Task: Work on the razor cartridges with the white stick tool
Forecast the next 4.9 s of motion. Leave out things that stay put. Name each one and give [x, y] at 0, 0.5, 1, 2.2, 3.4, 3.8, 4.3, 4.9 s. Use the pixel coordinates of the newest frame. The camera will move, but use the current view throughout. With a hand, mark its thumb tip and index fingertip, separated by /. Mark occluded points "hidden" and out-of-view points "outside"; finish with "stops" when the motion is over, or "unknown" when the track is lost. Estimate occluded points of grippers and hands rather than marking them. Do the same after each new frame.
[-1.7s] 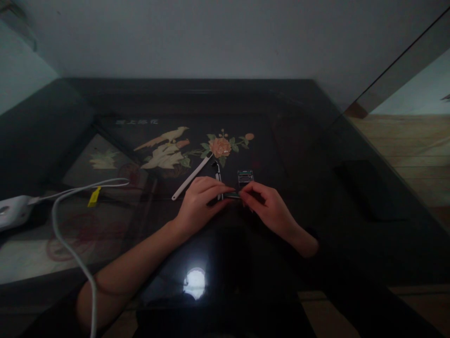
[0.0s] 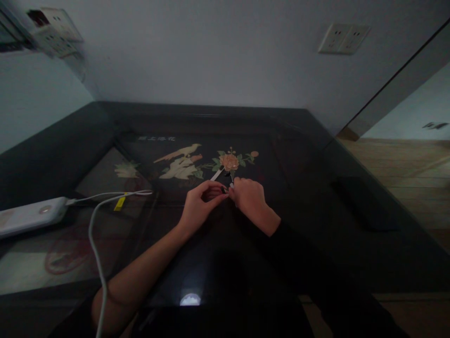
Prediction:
silver and black razor handle: [233, 180] [256, 195] [248, 196] [245, 201] stops
dark razor cartridge: [225, 191] [227, 197] [227, 196] [228, 197] [227, 199] [227, 201] [228, 199] [231, 198]
left hand: [228, 196]/[224, 189] [226, 200]/[226, 195] [226, 198]/[225, 194] [226, 199]/[231, 199] [224, 203]/[226, 205] [225, 203]/[224, 204] [226, 200]/[228, 203] [227, 202]/[231, 204]
right hand: [231, 187]/[235, 188] [251, 201]/[248, 194] [248, 204]/[244, 202] [244, 210]/[240, 208] [245, 213]/[240, 211] [245, 215]/[240, 212] [244, 217]/[239, 215] [244, 216]/[240, 217]

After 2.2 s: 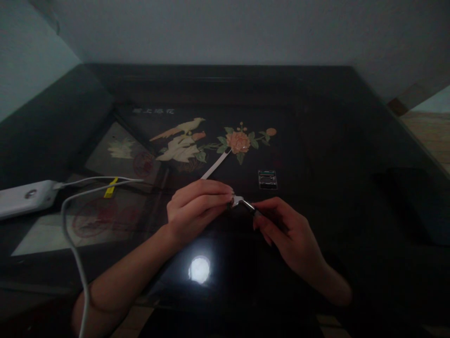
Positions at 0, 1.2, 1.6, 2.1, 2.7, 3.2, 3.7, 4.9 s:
silver and black razor handle: [257, 213] [257, 216] [257, 219] [257, 221] [257, 220] [259, 216] [273, 204] [268, 216]
dark razor cartridge: [232, 200] [230, 203] [229, 205] [230, 207] [236, 202] [232, 200] [235, 204] [241, 209]
left hand: [228, 202]/[236, 204] [226, 207]/[228, 211] [227, 208]/[225, 211] [228, 208]/[230, 213] [230, 207]/[235, 211] [228, 205]/[232, 205] [234, 204]/[236, 203] [255, 223]/[252, 210]
right hand: [254, 215]/[248, 211] [254, 220]/[248, 217] [254, 224]/[248, 219] [252, 227]/[246, 222] [253, 225]/[248, 224] [254, 220]/[249, 218] [250, 213]/[246, 200] [247, 224]/[246, 202]

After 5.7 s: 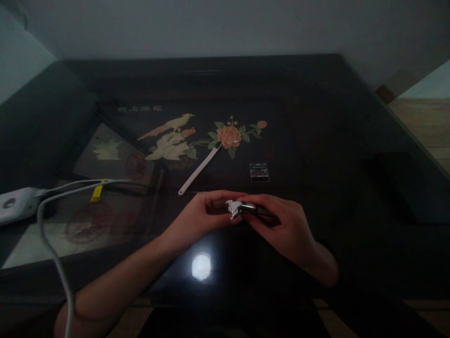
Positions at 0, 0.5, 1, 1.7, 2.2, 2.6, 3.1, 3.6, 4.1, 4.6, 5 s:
silver and black razor handle: [257, 210] [262, 209] [259, 216] [256, 202] [255, 202] [255, 204] [255, 204] [254, 204] [255, 202] [253, 202] [253, 198]
dark razor cartridge: hidden hidden [230, 220] [227, 198] [226, 198] [226, 201] [226, 202] [227, 203] [227, 200] [226, 198] [229, 197]
left hand: [245, 222]/[248, 199] [245, 221]/[245, 199] [245, 224]/[248, 209] [235, 212]/[232, 183] [234, 212]/[232, 183] [233, 217]/[231, 182] [235, 220]/[232, 184] [236, 222]/[233, 186] [232, 217]/[232, 184] [233, 214]/[232, 184] [233, 210]/[235, 183]
right hand: [246, 214]/[236, 205] [245, 214]/[237, 204] [245, 216]/[239, 211] [252, 206]/[243, 201] [251, 207]/[241, 200] [251, 208]/[241, 201] [250, 209]/[240, 200] [251, 210]/[239, 201] [251, 207]/[242, 199] [254, 207]/[241, 199] [254, 201]/[244, 194]

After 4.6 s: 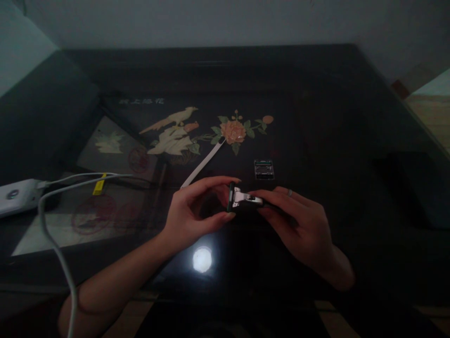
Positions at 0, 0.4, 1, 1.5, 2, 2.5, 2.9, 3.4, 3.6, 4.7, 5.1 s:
silver and black razor handle: [260, 201] [260, 197] [259, 194] [259, 194] [259, 193] [260, 195] [261, 195] [264, 199] [263, 199] [310, 163] [305, 160]
dark razor cartridge: [231, 196] [234, 195] [235, 192] [237, 191] [234, 188] [235, 189] [235, 190] [234, 193] [233, 193] [298, 148] [297, 148]
left hand: [238, 214]/[238, 182] [238, 209]/[241, 181] [239, 208]/[242, 179] [239, 206]/[243, 179] [240, 205]/[241, 176] [240, 207]/[241, 176] [239, 207]/[241, 176] [243, 209]/[236, 183] [243, 208]/[234, 185] [242, 201]/[247, 192] [243, 203]/[248, 196]
right hand: [260, 206]/[247, 197] [260, 200]/[249, 193] [260, 200]/[248, 191] [260, 198]/[249, 190] [259, 198]/[249, 192] [259, 200]/[251, 193] [260, 200]/[250, 191] [257, 201]/[254, 197] [255, 199]/[252, 195] [308, 162]/[309, 158] [303, 165]/[304, 163]

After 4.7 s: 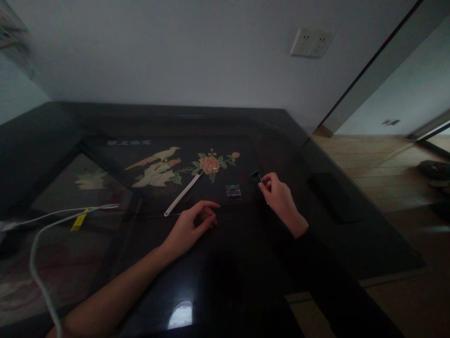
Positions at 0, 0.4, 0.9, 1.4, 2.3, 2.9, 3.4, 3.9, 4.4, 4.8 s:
clear plastic cartridge case: [233, 192] [233, 192] [233, 192] [234, 192] [228, 201] [219, 205] [219, 207] stops
razor cartridge with green strip: [233, 188] [233, 188] [233, 188] [233, 188] [228, 197] [219, 201] [219, 203] stops
left hand: [215, 216]/[219, 210] [217, 218]/[220, 213] [216, 218]/[220, 212] [215, 217]/[220, 212] [212, 209]/[218, 203] [214, 207]/[218, 202] [214, 207]/[217, 204] [214, 207]/[217, 205] [216, 202]/[218, 203] [216, 203]/[217, 206]
right hand: [262, 185]/[262, 182] [259, 187]/[260, 186] [261, 185]/[261, 184] [232, 198]/[234, 186] [225, 208]/[226, 196] [220, 208]/[220, 202] [223, 203]/[220, 204] [222, 203]/[220, 205] [225, 202]/[225, 205] [224, 205]/[224, 207]

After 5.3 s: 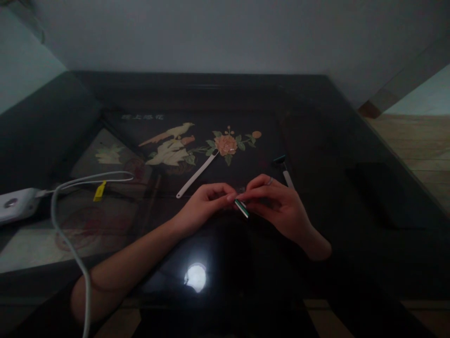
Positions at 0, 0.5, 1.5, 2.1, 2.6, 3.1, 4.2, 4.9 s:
clear plastic cartridge case: [238, 192] [238, 192] [238, 192] [238, 192] [236, 196] [237, 195] [252, 188] [315, 172]
razor cartridge with green strip: [241, 208] [240, 219] [235, 194] [235, 192] [236, 190] [237, 190] [247, 182] [306, 168]
left hand: [240, 196]/[235, 203] [247, 210]/[242, 219] [229, 188]/[231, 189] [230, 194]/[232, 187] [230, 193]/[232, 188] [230, 193]/[232, 189] [226, 186]/[229, 181] [227, 187]/[231, 184]
right hand: [244, 203]/[237, 201] [240, 217]/[239, 216] [240, 193]/[239, 195] [238, 194]/[238, 196] [239, 194]/[239, 191] [239, 194]/[239, 189] [244, 197]/[243, 177] [303, 182]/[300, 166]

